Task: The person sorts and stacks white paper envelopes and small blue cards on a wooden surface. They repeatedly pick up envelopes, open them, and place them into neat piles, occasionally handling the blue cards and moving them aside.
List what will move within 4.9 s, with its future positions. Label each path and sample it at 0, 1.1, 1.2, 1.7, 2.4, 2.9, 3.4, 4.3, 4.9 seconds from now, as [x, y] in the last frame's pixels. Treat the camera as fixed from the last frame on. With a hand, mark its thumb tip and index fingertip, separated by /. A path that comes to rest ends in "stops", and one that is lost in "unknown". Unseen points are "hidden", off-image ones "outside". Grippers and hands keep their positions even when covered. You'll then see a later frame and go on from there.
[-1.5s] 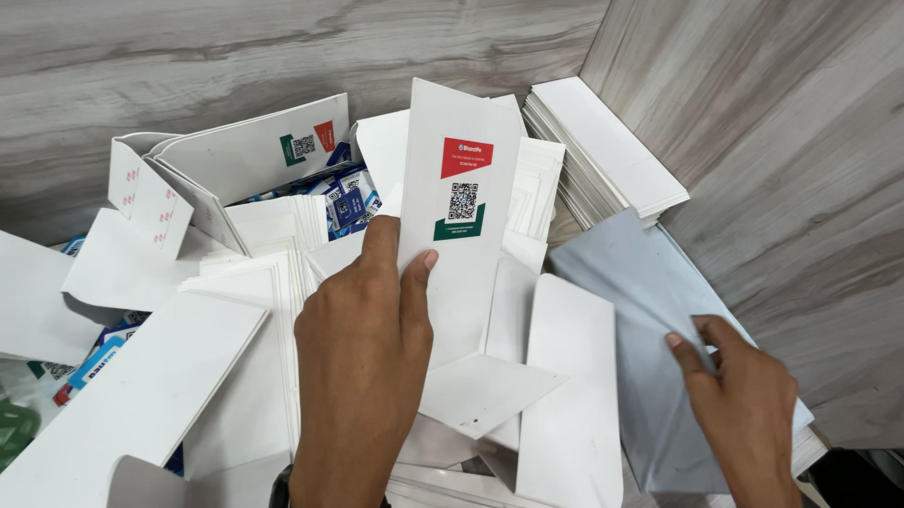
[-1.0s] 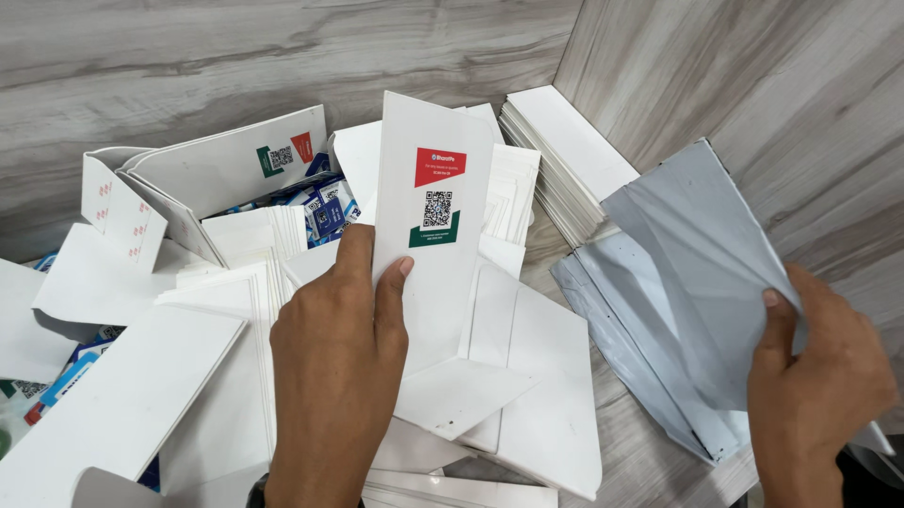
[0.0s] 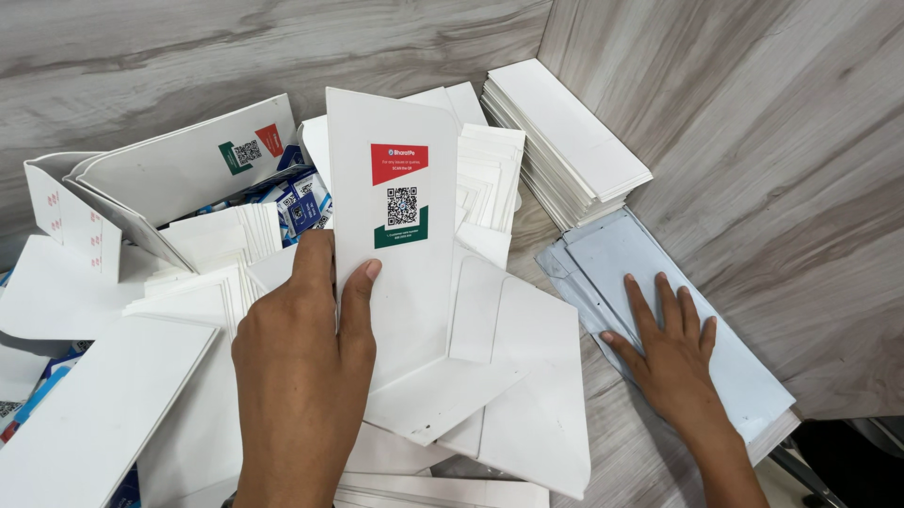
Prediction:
grey plastic mailer bag: [678, 325] [717, 372] stops
white folded QR code stand: [395, 254] [446, 268] [444, 269] [381, 257] [286, 267] [290, 312] [315, 299] [332, 293] [311, 276]
small stack of white folded stands: [449, 103] [449, 103] [449, 103] [449, 103] [449, 103] [449, 103] [469, 166] [483, 163] [478, 192]
bunch of nested white folded stands: [316, 145] [316, 145] [316, 145] [316, 145] [354, 167] [345, 183] [347, 196] stops
fanned stack of flat white cards: [489, 176] [489, 176] [489, 176] [466, 175] [264, 175] [169, 257] stops
left hand: [366, 270]/[338, 256] [424, 290]/[441, 260] [411, 289]/[428, 259] [278, 282]/[311, 242] [214, 294]/[234, 246] [237, 309]/[269, 262] [245, 305]/[282, 267] [243, 307]/[285, 264] [268, 289]/[288, 247]
right hand: [604, 334]/[630, 285] [562, 217]/[509, 212] [568, 240]/[509, 229] [476, 216]/[509, 186] [337, 226]/[345, 171] [349, 200]/[366, 157] [427, 192]/[492, 120] [445, 194]/[498, 130] [402, 232]/[366, 136]

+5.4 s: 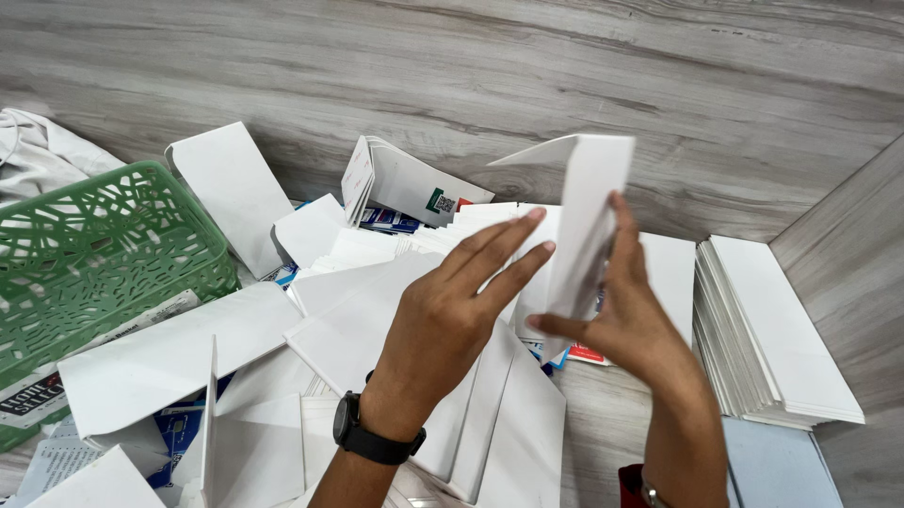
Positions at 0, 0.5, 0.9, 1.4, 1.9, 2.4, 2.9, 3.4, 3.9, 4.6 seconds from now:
white folded QR code stand: [586, 233] [750, 258] [702, 287] [693, 276] stops
white marker with yellow ends: [627, 274] [627, 274] [627, 274] [611, 269] [591, 263] [565, 255] [211, 210] [80, 222] [161, 272] [161, 272]
left hand: [487, 285]/[545, 243] [525, 278]/[518, 221] [512, 272]/[511, 230] [505, 268]/[509, 231] [496, 269]/[503, 235] [527, 283]/[511, 222] [198, 158]/[214, 168] [26, 231]/[78, 204] [199, 319]/[106, 268] [526, 277]/[544, 250]
right hand: [529, 329]/[625, 197] [649, 310]/[754, 249] [630, 324]/[694, 270] [618, 286]/[629, 261] [606, 304]/[624, 297] [578, 247]/[574, 229] [535, 252]/[533, 206] [529, 244]/[541, 209] [512, 259]/[525, 219] [599, 238]/[536, 241]

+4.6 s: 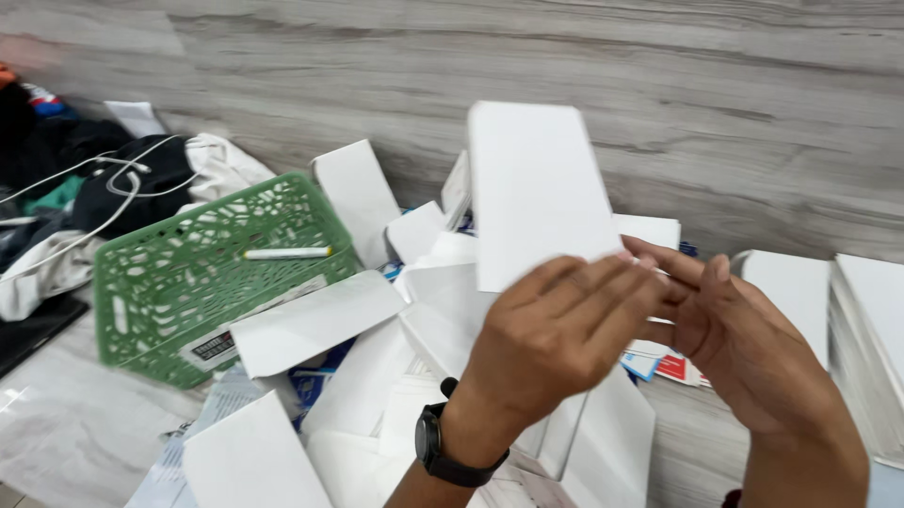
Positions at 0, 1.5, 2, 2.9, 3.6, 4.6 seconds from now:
white folded stand: hidden [834, 281] [819, 301] [782, 317] [774, 317] [774, 317]
bunch of nested white folded stands: [650, 247] [650, 247] [650, 247] [650, 247] [647, 289] [600, 250]
left hand: [636, 290]/[658, 266] [599, 284]/[605, 238] [604, 287]/[611, 245] [599, 287]/[607, 248] [595, 283]/[600, 245] [585, 266]/[601, 256]
right hand: [719, 263]/[644, 260] [763, 331]/[901, 295] [743, 352]/[870, 312] [729, 354]/[833, 336] [666, 314]/[678, 311] [636, 359]/[680, 229]

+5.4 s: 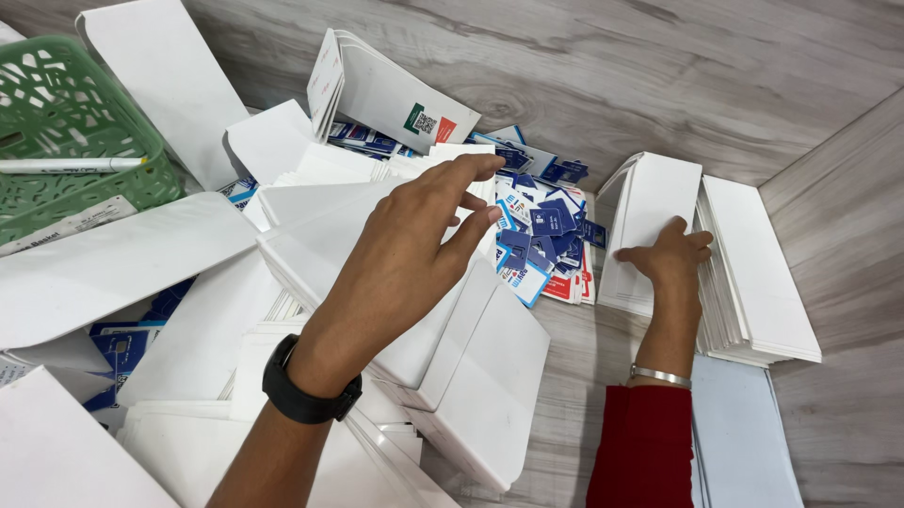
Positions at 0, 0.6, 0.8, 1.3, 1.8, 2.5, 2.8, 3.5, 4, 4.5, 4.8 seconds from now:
bunch of nested white folded stands: [314, 205] [314, 205] [314, 205] [320, 213] [324, 220] [375, 208] [441, 234] [684, 195] [658, 238] [653, 238] [634, 266]
bunch of nested white folded stands: [325, 254] [325, 254] [325, 254] [325, 254] [325, 254] [325, 254] [325, 254] [325, 254] [325, 254] [376, 279] [376, 277]
left hand: [495, 212]/[495, 166] [500, 217]/[497, 163] [494, 214]/[491, 161] [383, 227]/[359, 185] [295, 200]/[277, 217] [372, 110]/[353, 113] [379, 112]/[385, 142] [423, 138]/[414, 107] [423, 181]/[403, 151] [349, 251]/[316, 260] [355, 237]/[324, 247]
right hand: [611, 255]/[685, 227] [599, 253]/[676, 226] [598, 250]/[678, 220] [511, 312]/[496, 242] [534, 297]/[525, 235] [475, 275]/[551, 100] [471, 295]/[516, 109] [623, 223]/[712, 200] [597, 259]/[679, 230] [597, 255]/[669, 223] [584, 237]/[649, 178]

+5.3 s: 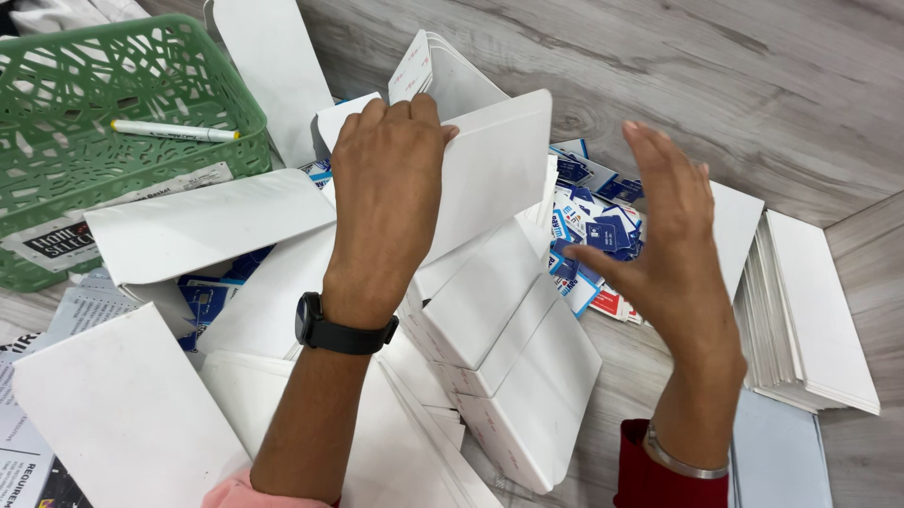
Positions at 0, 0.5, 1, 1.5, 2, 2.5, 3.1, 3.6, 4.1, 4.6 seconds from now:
bunch of nested white folded stands: [473, 176] [559, 187] [895, 125] [738, 248] [750, 253] [750, 253] [750, 253] hidden hidden hidden
bunch of nested white folded stands: hidden hidden [491, 249] [491, 249] [461, 251] [591, 186] [851, 172] [713, 247] stops
bunch of nested white folded stands: [480, 289] [480, 289] [480, 289] [480, 289] [480, 289] [480, 289] [480, 289] [474, 277] [488, 223] [575, 198]
left hand: [451, 127]/[428, 143] [544, 143]/[510, 145] [546, 139]/[516, 68] [511, 200]/[484, 143] [445, 225]/[416, 227] [528, 145]/[515, 134] [499, 153]/[500, 87] [454, 249]/[427, 247] [469, 175]/[460, 176] [545, 145]/[536, 142]
right hand: [562, 260]/[625, 129] [571, 228]/[577, 128] [716, 205]/[899, 158] [659, 273]/[732, 278] [669, 269]/[751, 242] [578, 240]/[693, 105] [720, 215]/[894, 221] [655, 266]/[736, 274] [651, 261]/[755, 227] [567, 262]/[658, 111]

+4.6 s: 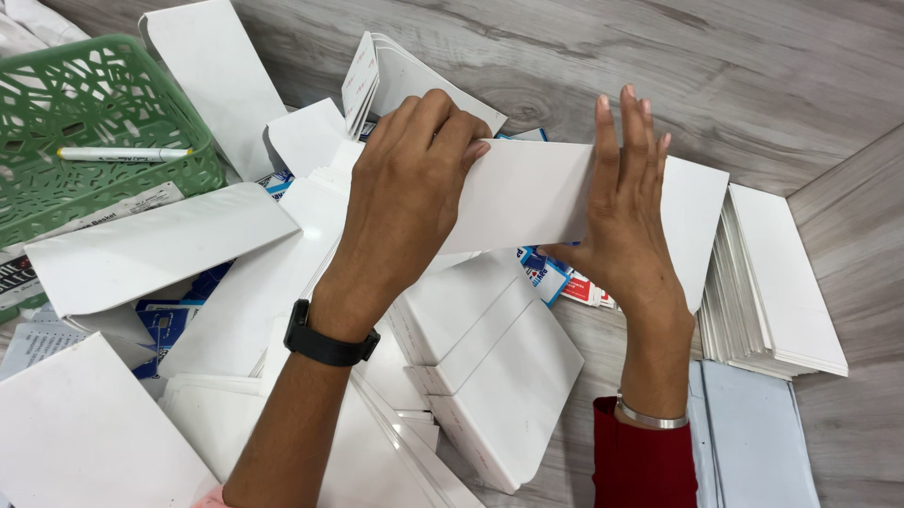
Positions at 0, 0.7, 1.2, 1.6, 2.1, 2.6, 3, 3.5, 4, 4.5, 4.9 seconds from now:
bunch of nested white folded stands: [516, 195] [805, 170] [679, 228] [679, 228] [673, 228] [676, 239] [674, 242] [674, 242] [674, 242] hidden hidden
bunch of nested white folded stands: [466, 303] [466, 303] [466, 303] [466, 303] [466, 303] [464, 305] [470, 252] [503, 214] [794, 147] [672, 232] [670, 237]
left hand: [487, 142]/[478, 139] [487, 142]/[449, 51] [482, 192]/[462, 123] [457, 266]/[427, 254] [450, 271]/[421, 264] [446, 284]/[418, 279] [449, 201]/[432, 212] [474, 155]/[462, 160] [486, 183]/[462, 101] [471, 291]/[439, 281] [463, 349]/[443, 325]
right hand: [531, 255]/[601, 98] [689, 193]/[828, 195] [620, 256]/[717, 236] [625, 255]/[713, 226] [617, 256]/[705, 223] [622, 269]/[711, 242] [613, 264]/[705, 194] [544, 275]/[560, 138] [674, 199]/[810, 202] [629, 269]/[690, 273] [628, 258]/[717, 226]

